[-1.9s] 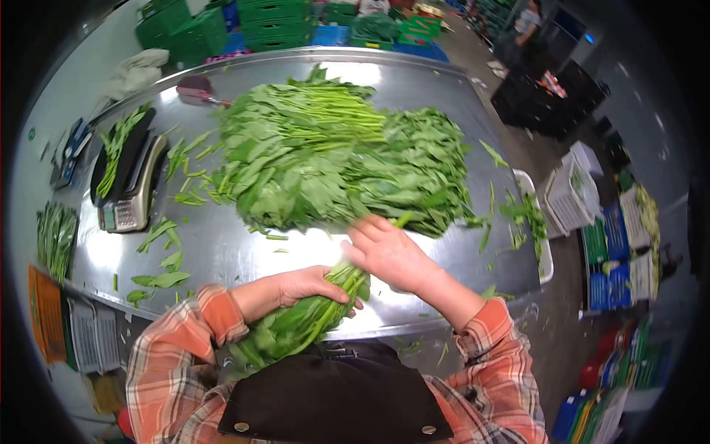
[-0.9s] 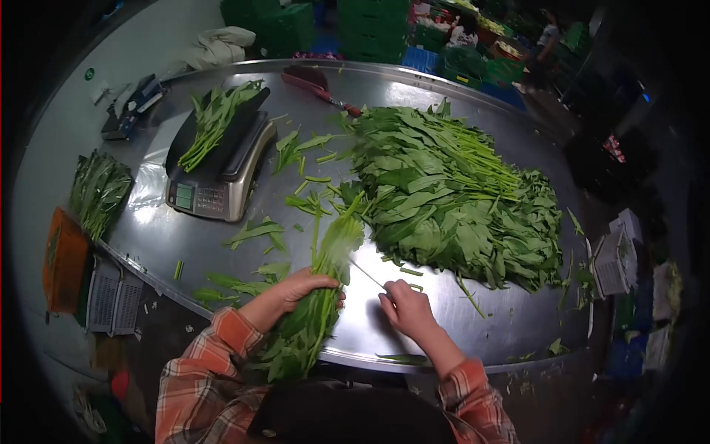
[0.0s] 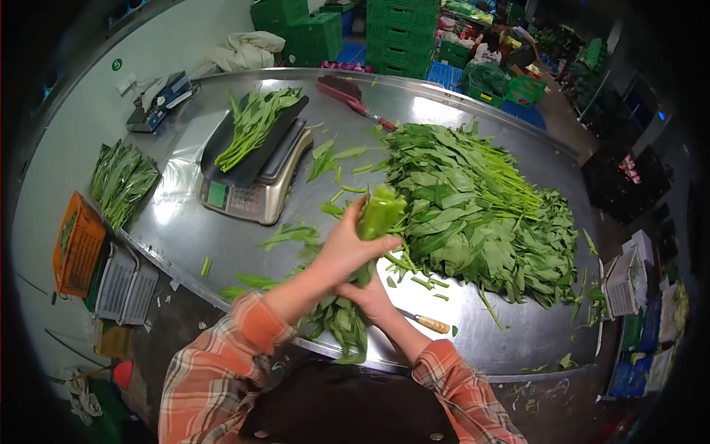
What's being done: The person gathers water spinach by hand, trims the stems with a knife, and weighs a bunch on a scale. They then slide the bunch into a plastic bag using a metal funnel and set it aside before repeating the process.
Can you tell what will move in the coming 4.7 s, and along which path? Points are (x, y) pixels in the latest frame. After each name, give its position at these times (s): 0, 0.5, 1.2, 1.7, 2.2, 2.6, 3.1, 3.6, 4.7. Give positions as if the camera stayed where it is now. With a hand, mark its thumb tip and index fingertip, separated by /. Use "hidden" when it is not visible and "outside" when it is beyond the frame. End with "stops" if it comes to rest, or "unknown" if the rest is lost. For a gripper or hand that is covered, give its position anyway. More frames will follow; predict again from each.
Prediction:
bunch of water spinach: (355, 272) (363, 269) (330, 318) (324, 340) (314, 354) (314, 352) (287, 321) (278, 316) (274, 304)
handful of loose spinach leaves: hidden hidden hidden hidden hidden (458, 264) (473, 262) (366, 266) (412, 307)
left hand: (389, 244)/(375, 214) (362, 322)/(348, 276) (311, 372)/(322, 349) (315, 375)/(325, 354) (293, 381)/(311, 364) (288, 380)/(304, 353) (257, 350)/(280, 315) (246, 328)/(276, 317) (225, 321)/(243, 293)
right hand: (337, 291)/(349, 256) (378, 252)/(359, 254) (374, 296)/(378, 301) (395, 289)/(391, 279) (370, 340)/(361, 330) (439, 272)/(439, 271) (454, 264)/(446, 262) (377, 284)/(371, 270) (385, 286)/(381, 279)

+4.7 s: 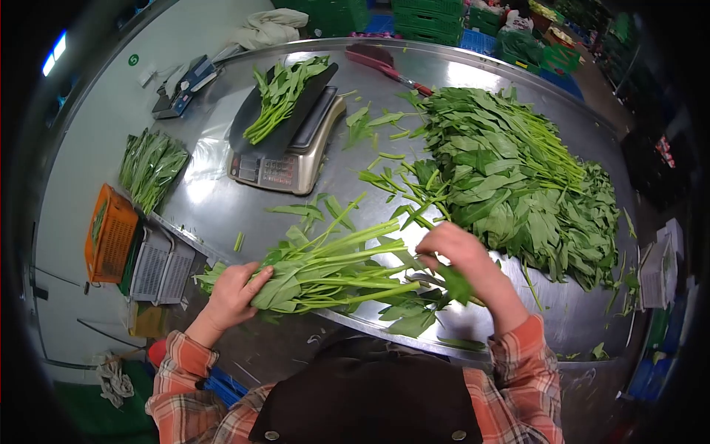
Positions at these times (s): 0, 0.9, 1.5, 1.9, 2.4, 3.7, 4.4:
bunch of water spinach: (305, 277) (346, 324) (357, 327) (324, 332) (337, 319) stops
handful of loose spinach leaves: (455, 283) (426, 260) (431, 197) (340, 271) (459, 170) (490, 184) (398, 213)
left hand: (253, 297)/(271, 267) (319, 361)/(319, 328) (327, 364)/(330, 337) (308, 362)/(324, 336) (299, 366)/(315, 337) (280, 366)/(304, 334) (291, 374)/(311, 339)
right hand: (426, 258)/(422, 251) (419, 258)/(422, 252) (431, 227)/(425, 223) (356, 304)/(346, 291) (467, 192)/(461, 197) (490, 190)/(480, 202) (395, 253)/(394, 257)

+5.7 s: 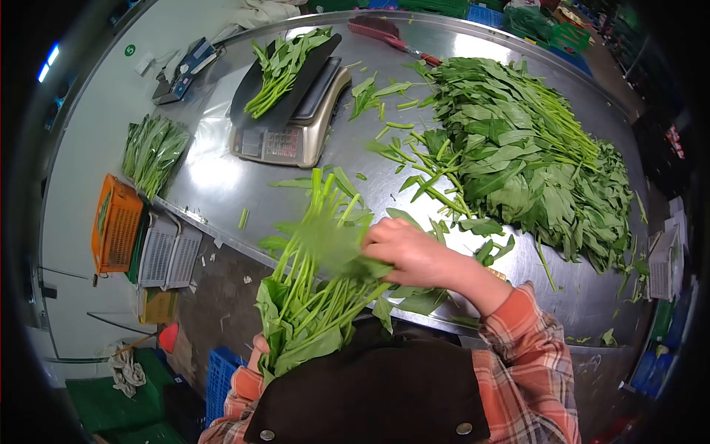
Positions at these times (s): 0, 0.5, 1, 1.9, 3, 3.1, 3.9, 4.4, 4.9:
bunch of water spinach: hidden hidden (311, 293) (327, 305) (229, 263) (225, 254) (267, 229) (392, 200) (292, 244)
handful of loose spinach leaves: (338, 246) (462, 158) (381, 325) (446, 187) (446, 187) (446, 187) hidden hidden hidden
right hand: (383, 275)/(369, 257) (446, 186)/(440, 188) (350, 314)/(343, 311) (394, 288)/(389, 291) (263, 269)/(274, 271) (251, 277)/(256, 275) (286, 296)/(298, 285) (301, 307)/(317, 297) (260, 293)/(276, 284)

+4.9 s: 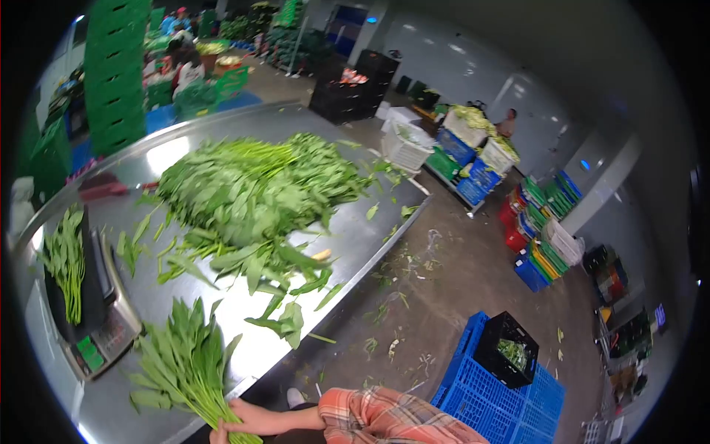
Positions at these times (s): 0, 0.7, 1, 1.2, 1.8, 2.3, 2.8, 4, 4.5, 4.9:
bunch of water spinach: (194, 372) (188, 381) (183, 382) (183, 384) (182, 388) (192, 341) (174, 379) (178, 379) (177, 373) (171, 366)
left hand: (216, 410)/(217, 398) (224, 426)/(234, 418) (236, 426)/(242, 418) (241, 431)/(246, 426) (246, 437)/(237, 431) (228, 415)/(227, 404) (218, 426)/(227, 416) (226, 426)/(231, 424) (230, 430)/(226, 425) (209, 435)/(196, 432)
right hand: (224, 426)/(222, 412) (238, 402)/(240, 412) (230, 419)/(246, 428) (216, 409)/(222, 424) (210, 430)/(205, 429) (195, 410)/(190, 390) (230, 412)/(244, 415) (231, 409)/(239, 409) (226, 426)/(236, 429) (230, 428)/(238, 430)

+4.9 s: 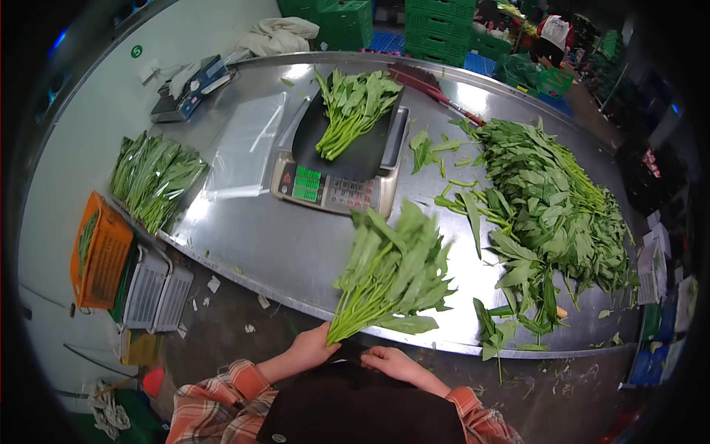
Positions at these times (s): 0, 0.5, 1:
bunch of water spinach: (383, 275) (384, 226) (345, 64)
left hand: (340, 344)/(331, 330) (325, 280)/(321, 263) (339, 123)/(322, 118)
right hand: (362, 357)/(362, 361) (355, 334)/(357, 329) (362, 317)/(365, 315)

